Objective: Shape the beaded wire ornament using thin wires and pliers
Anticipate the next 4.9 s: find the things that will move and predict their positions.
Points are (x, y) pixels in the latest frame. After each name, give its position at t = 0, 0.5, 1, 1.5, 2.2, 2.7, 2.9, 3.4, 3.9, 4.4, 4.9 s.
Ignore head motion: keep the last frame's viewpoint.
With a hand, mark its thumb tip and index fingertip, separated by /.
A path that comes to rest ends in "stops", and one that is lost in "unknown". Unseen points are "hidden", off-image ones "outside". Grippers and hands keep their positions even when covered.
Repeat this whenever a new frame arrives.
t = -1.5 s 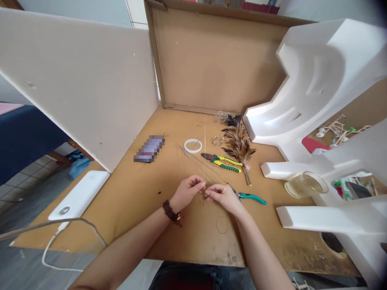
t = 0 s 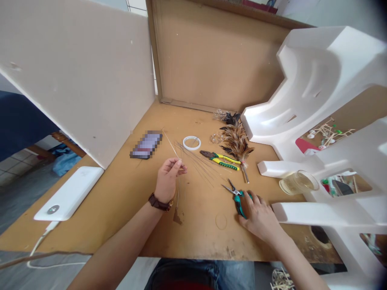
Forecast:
teal-handled needle-nose pliers: (238, 197) (240, 195) (242, 197) (242, 208) (228, 203) (225, 205) (225, 205) (226, 205) (226, 207) (222, 217) (216, 224)
bunch of thin wire lengths: (176, 155) (172, 153) (162, 150) (206, 183) (216, 194) (216, 195) (216, 198) (214, 200) (212, 206) (205, 197) (207, 195)
left hand: (182, 162)/(180, 163) (178, 160)/(176, 161) (166, 155)/(166, 156) (208, 187)/(205, 189) (217, 200)/(213, 202) (218, 203)/(214, 203) (219, 203)/(214, 204) (218, 203)/(214, 204) (217, 208)/(213, 210) (208, 188)/(206, 191) (210, 187)/(207, 190)
right hand: (242, 213)/(245, 192) (250, 207)/(248, 201) (246, 206)/(247, 199) (246, 221)/(240, 214) (235, 218)/(224, 213) (232, 219)/(224, 215) (231, 218)/(224, 214) (230, 219)/(226, 217) (234, 219)/(234, 217) (232, 228)/(230, 226) (228, 237)/(224, 230)

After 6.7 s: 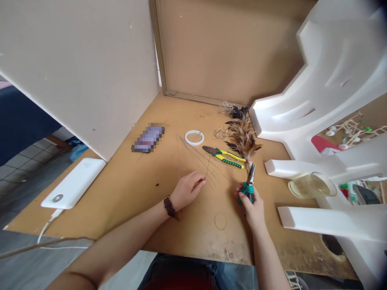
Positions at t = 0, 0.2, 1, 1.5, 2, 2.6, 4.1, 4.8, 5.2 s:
teal-handled needle-nose pliers: (248, 188) (248, 188) (248, 188) (234, 197) (221, 195) stops
bunch of thin wire lengths: (207, 170) (206, 173) (207, 171) (212, 180) (209, 188) (206, 196) (208, 193) (206, 195) (206, 196)
left hand: (203, 182)/(204, 184) (204, 182)/(204, 184) (207, 182)/(205, 182) (209, 191)/(210, 190) (209, 195)/(208, 195) (211, 198)/(210, 198) stops
right hand: (240, 192)/(241, 186) (240, 192)/(241, 186) (239, 192)/(240, 186) (233, 207)/(228, 196) (225, 206)/(217, 202) (224, 206)/(218, 205) (221, 208)/(214, 202) (222, 207)/(215, 202) (222, 207)/(217, 203)

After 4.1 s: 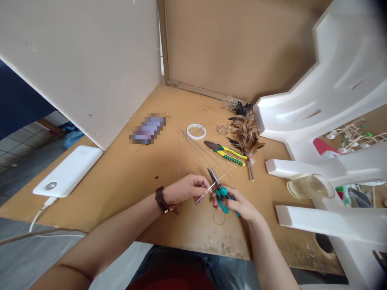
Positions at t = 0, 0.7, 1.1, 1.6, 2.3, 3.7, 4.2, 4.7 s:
teal-handled needle-nose pliers: (221, 192) (221, 192) (222, 192) (225, 190) (209, 208) (241, 200) (236, 198) (232, 199)
bunch of thin wire lengths: (210, 188) (208, 190) (207, 192) (210, 192) (204, 188) (210, 182) (214, 194) (213, 203)
left hand: (211, 192)/(209, 193) (210, 193)/(208, 193) (211, 193)/(208, 193) (209, 194)/(206, 196) (210, 184)/(206, 186) (211, 185)/(210, 185) (216, 201)/(213, 199) (216, 207)/(214, 205)
right hand: (222, 204)/(215, 198) (223, 203)/(216, 198) (222, 203)/(217, 199) (227, 201)/(224, 197) (216, 220)/(216, 216) (245, 213)/(237, 201) (238, 211)/(232, 207) (235, 214)/(228, 211)

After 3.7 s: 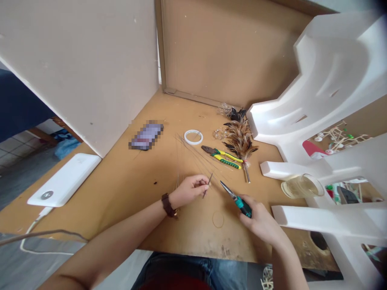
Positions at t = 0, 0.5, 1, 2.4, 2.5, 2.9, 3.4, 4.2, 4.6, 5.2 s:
teal-handled needle-nose pliers: (238, 201) (234, 199) (230, 200) (230, 201) (229, 200) (225, 197) (227, 190) (240, 187) (240, 186) (243, 186)
bunch of thin wire lengths: (208, 184) (213, 196) (211, 204) (210, 206) (209, 206) (206, 201) (206, 200) (207, 182) (204, 178) (200, 182)
left hand: (209, 187)/(208, 188) (215, 203)/(211, 201) (215, 208)/(213, 207) (212, 209)/(211, 208) (212, 209)/(210, 207) (210, 204)/(207, 203) (210, 204)/(207, 203) (210, 186)/(206, 187) (207, 181)/(203, 182) (201, 185)/(203, 186)
right hand: (243, 214)/(235, 202) (236, 212)/(230, 208) (233, 215)/(226, 212) (233, 214)/(228, 210) (232, 213)/(227, 210) (227, 208)/(226, 206) (230, 200)/(230, 198) (240, 192)/(242, 184) (239, 190)/(245, 182) (229, 193)/(229, 193)

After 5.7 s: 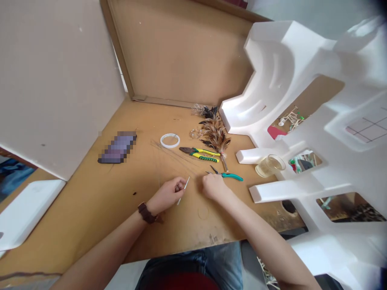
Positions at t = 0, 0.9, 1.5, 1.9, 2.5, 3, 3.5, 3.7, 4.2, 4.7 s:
bunch of thin wire lengths: (183, 190) (177, 178) (187, 181) (188, 183) (178, 182) (176, 177) (188, 182) (189, 185) stops
long thin wire: hidden (205, 146) (195, 154) (197, 154) (198, 150) (198, 150) (192, 154) (192, 158) stops
left hand: (185, 190)/(187, 187) (179, 177)/(176, 182) (188, 181)/(185, 182) (190, 181)/(188, 186) (178, 176)/(178, 181) (176, 175)/(176, 178) (191, 184)/(188, 187) (192, 186)/(189, 188) (193, 189)/(193, 191) (192, 186)/(194, 188)
right hand: (206, 187)/(205, 186) (208, 186)/(208, 183) (194, 189)/(193, 185) (193, 191)/(192, 189) (193, 189)/(192, 187) (192, 189)/(193, 187) (190, 193)/(189, 193) (189, 193)/(190, 194) (193, 192)/(187, 197) (193, 192)/(189, 196)

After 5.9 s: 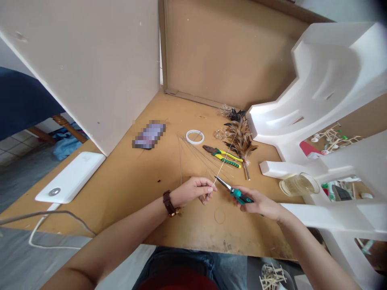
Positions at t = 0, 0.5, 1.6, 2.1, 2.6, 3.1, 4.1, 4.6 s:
bunch of thin wire lengths: (212, 189) (211, 198) (205, 191) (211, 196) (206, 192) (214, 201) (212, 201) (210, 204)
long thin wire: (224, 159) (227, 174) (223, 168) (225, 172) (227, 176) (229, 179) (227, 178) (227, 177)
left hand: (215, 190)/(216, 193) (216, 196)/(218, 200) (211, 185)/(213, 187) (216, 194)/(218, 197) (211, 185)/(214, 187) (219, 200)/(221, 204) (214, 202)/(217, 203) (213, 202)/(216, 204)
right hand: (242, 208)/(228, 192) (238, 208)/(227, 198) (242, 212)/(228, 200) (241, 211)/(230, 202) (243, 212)/(231, 203) (242, 212)/(230, 203) (240, 211)/(231, 206) (238, 211)/(225, 199)

